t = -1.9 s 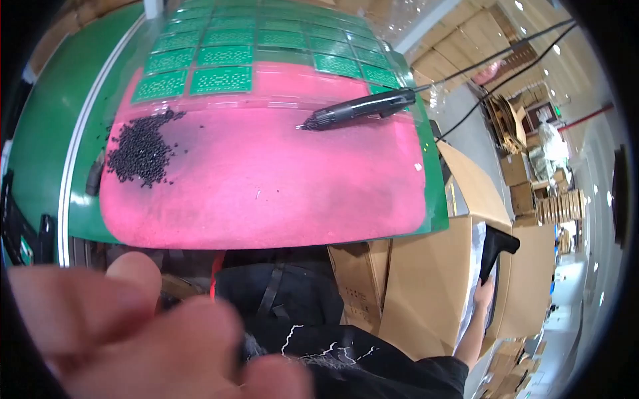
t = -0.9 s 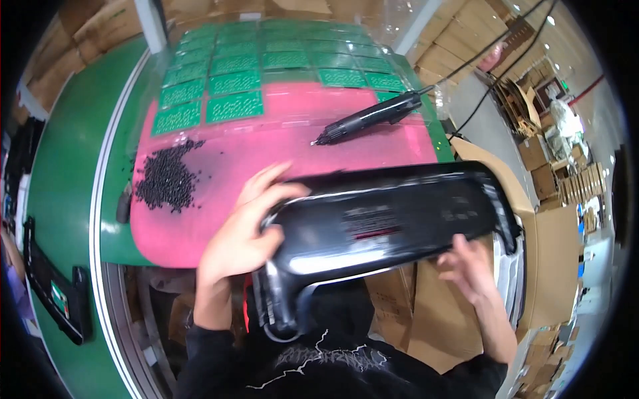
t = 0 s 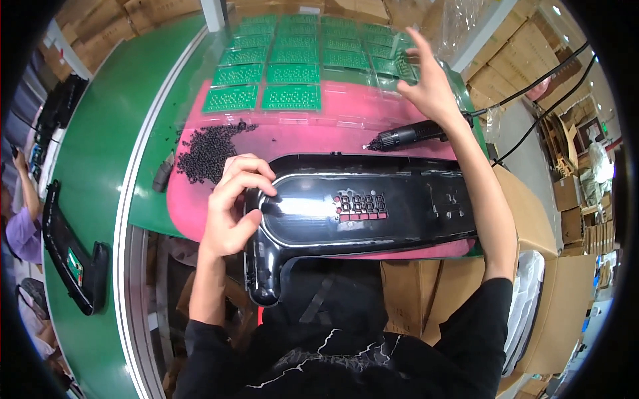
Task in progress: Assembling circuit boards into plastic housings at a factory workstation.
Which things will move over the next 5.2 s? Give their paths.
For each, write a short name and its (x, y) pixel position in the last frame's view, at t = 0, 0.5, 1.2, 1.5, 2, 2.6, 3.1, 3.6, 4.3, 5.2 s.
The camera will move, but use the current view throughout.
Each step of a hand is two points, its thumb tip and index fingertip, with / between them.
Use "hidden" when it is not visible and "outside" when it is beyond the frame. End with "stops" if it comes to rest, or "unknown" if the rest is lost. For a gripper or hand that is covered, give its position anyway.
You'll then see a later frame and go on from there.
black plastic housing: (364, 206) (327, 199) stops
green circuit board: (403, 62) (377, 177) (353, 247) (339, 211) (328, 187) (320, 186) (312, 182) (312, 182) (288, 172) (288, 172)
black electric screwdriver: (417, 133) (417, 133) (417, 133) (417, 133) (417, 133) (417, 133) (417, 133) (329, 84) (272, 121) (321, 175)
left hand: (258, 209)/(269, 187) (329, 223)/(338, 142) (305, 273)/(334, 222) (297, 241)/(317, 193) (292, 219)/(306, 174) (283, 214)/(299, 169) (281, 211)/(294, 162) (287, 205)/(293, 161) (274, 187)/(276, 197) (271, 196)/(268, 183)
right hand: (401, 84)/(408, 35) (382, 218)/(418, 132) (401, 250)/(394, 237) (376, 250)/(376, 200) (365, 217)/(362, 173) (357, 211)/(355, 169) (423, 133)/(427, 104) (367, 74)/(379, 63) (413, 91)/(358, 72) (367, 250)/(337, 133)

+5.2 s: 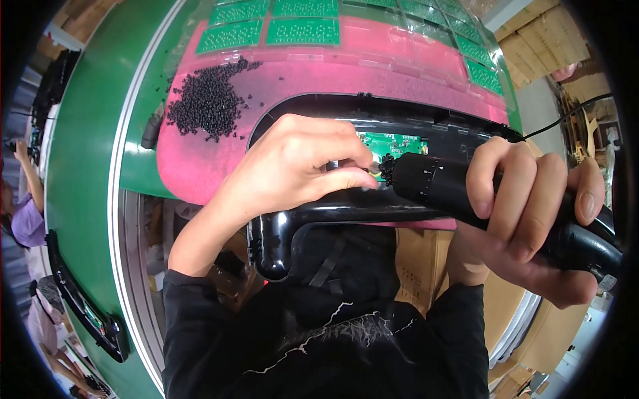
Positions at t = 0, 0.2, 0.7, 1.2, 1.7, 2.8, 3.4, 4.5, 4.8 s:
green circuit board: (393, 150) (393, 150) (408, 159) (404, 153) (409, 156) (398, 158) stops
black electric screwdriver: (504, 202) (506, 213) (550, 168) (542, 138) (526, 121) (509, 175) (509, 132) (522, 172) (517, 177)
left hand: (366, 180)/(362, 162) (365, 182)/(363, 162) (367, 177)/(363, 159) (362, 173)/(353, 159) (370, 170)/(362, 158) (385, 168)/(389, 150) (364, 106)/(353, 122) (373, 146)/(384, 140) (372, 156)/(386, 148)
right hand: (562, 322)/(587, 207) (553, 339)/(583, 211) unknown

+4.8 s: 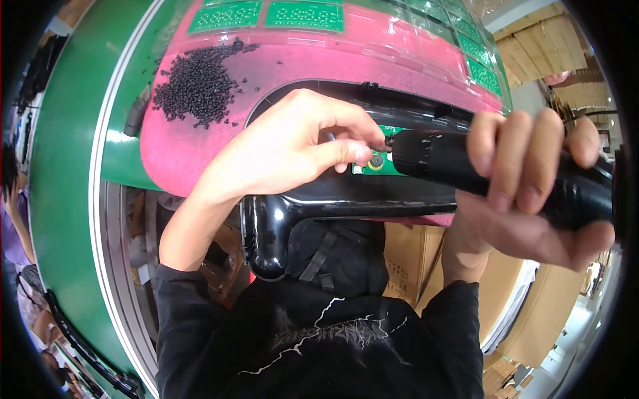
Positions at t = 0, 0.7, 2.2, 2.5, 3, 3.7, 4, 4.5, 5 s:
black plastic housing: (384, 158) (384, 158) (384, 158) (384, 158) (384, 158) (384, 158) (384, 158) (384, 168) outside
green circuit board: (383, 156) (383, 156) (383, 156) (383, 156) (383, 156) (383, 156) (383, 156) (387, 161) (111, 75)
black electric screwdriver: (504, 170) (489, 159) (490, 164) (487, 170) (513, 194) (517, 167) (517, 157) (484, 97) (456, 80)
left hand: (360, 148)/(374, 140) (355, 162)/(362, 147) (356, 142)/(345, 136) (356, 155)/(348, 144) (358, 176)/(356, 160) (346, 163)/(361, 149) (344, 143)/(356, 121) (256, 237)/(264, 231) (113, 232)/(107, 230)
right hand: (597, 278)/(584, 148) (577, 233)/(523, 122) (547, 203)/(476, 114) (496, 227)/(445, 136) (578, 292)/(554, 172) (551, 192)/(514, 138) (534, 178)/(500, 134) (536, 100)/(515, 91) (490, 294)/(506, 291)

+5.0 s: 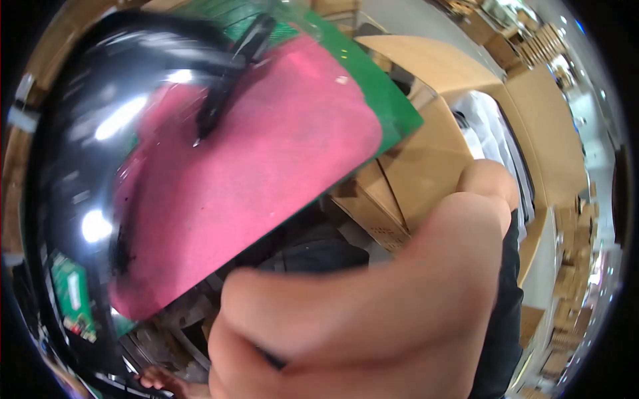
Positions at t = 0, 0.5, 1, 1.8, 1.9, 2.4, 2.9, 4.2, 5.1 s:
black plastic housing: (75, 199) hidden hidden hidden hidden (91, 383) stops
black plastic housing: hidden hidden (503, 174) (567, 140) (603, 155) (508, 119) (341, 137) (260, 178) (251, 193)
green circuit board: (74, 297) hidden hidden hidden hidden (98, 389) stops
green circuit board: (247, 29) (247, 29) (247, 29) (247, 29) (247, 29) (247, 29) (247, 29) (210, 30) (199, 252)
left hand: (148, 374)/(145, 376) (95, 393)/(83, 374) (91, 316)/(80, 297) (293, 276)/(303, 270) (302, 276)/(316, 269) (413, 232)/(414, 189) (170, 264)/(141, 201) (146, 259)/(122, 241) (200, 293)/(172, 236)
right hand: (347, 262)/(327, 264) (467, 93)/(465, 86) (484, 140)/(481, 146) (582, 162)/(580, 178) unknown

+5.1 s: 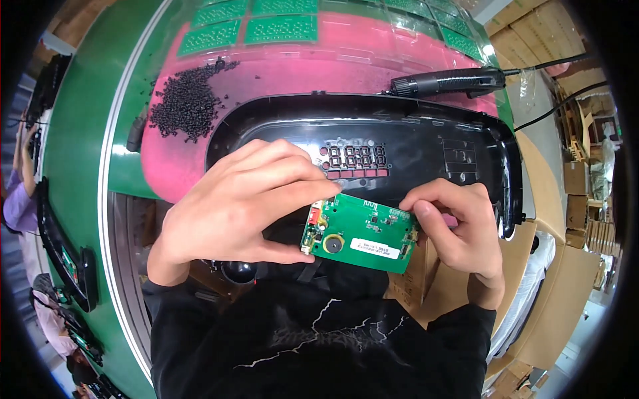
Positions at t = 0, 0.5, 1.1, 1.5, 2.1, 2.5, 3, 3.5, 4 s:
green circuit board: (360, 232) (357, 157) (356, 152) (344, 151) (304, 160) (304, 160) (304, 160) (304, 160) (286, 147)
black electric screwdriver: (446, 83) (446, 83) (446, 83) (446, 83) (443, 86) (419, 50) (392, 116) (309, 115) (385, 75)
left hand: (301, 251)/(332, 187) (305, 188)/(322, 128) (306, 184)/(322, 127) (302, 182)/(315, 124) (240, 82)/(241, 72) (238, 64)/(237, 64) (291, 145)/(286, 133) (265, 153)/(278, 131) (254, 145)/(252, 140)
right hand: (405, 221)/(410, 202) (399, 191)/(407, 137) (399, 181)/(400, 132) (399, 184)/(394, 130) (487, 86)/(491, 68) (436, 21)/(416, 22) (614, 216)/(555, 74) (556, 256)/(465, 42) (437, 52)/(373, 49)

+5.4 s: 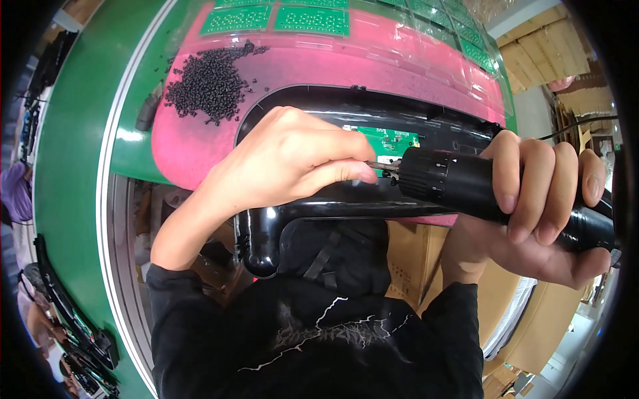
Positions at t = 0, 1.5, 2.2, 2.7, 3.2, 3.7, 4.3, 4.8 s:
black electric screwdriver: (504, 192) (487, 147) (465, 151) (472, 183) (467, 183) (528, 241) (531, 252) (525, 189)
left hand: (357, 174)/(355, 161) (355, 148)/(347, 133) (344, 112)/(315, 122) (345, 132)/(333, 115) (340, 131)/(335, 120) (350, 178)/(349, 160) (358, 196)/(364, 168) (343, 176)/(346, 167)
right hand: (594, 281)/(590, 192) (603, 231)/(567, 119) (544, 244)/(466, 117) (513, 276)/(463, 149) (435, 255)/(412, 145) (578, 324)/(578, 209) (555, 338)/(572, 247) (559, 206)/(514, 151)

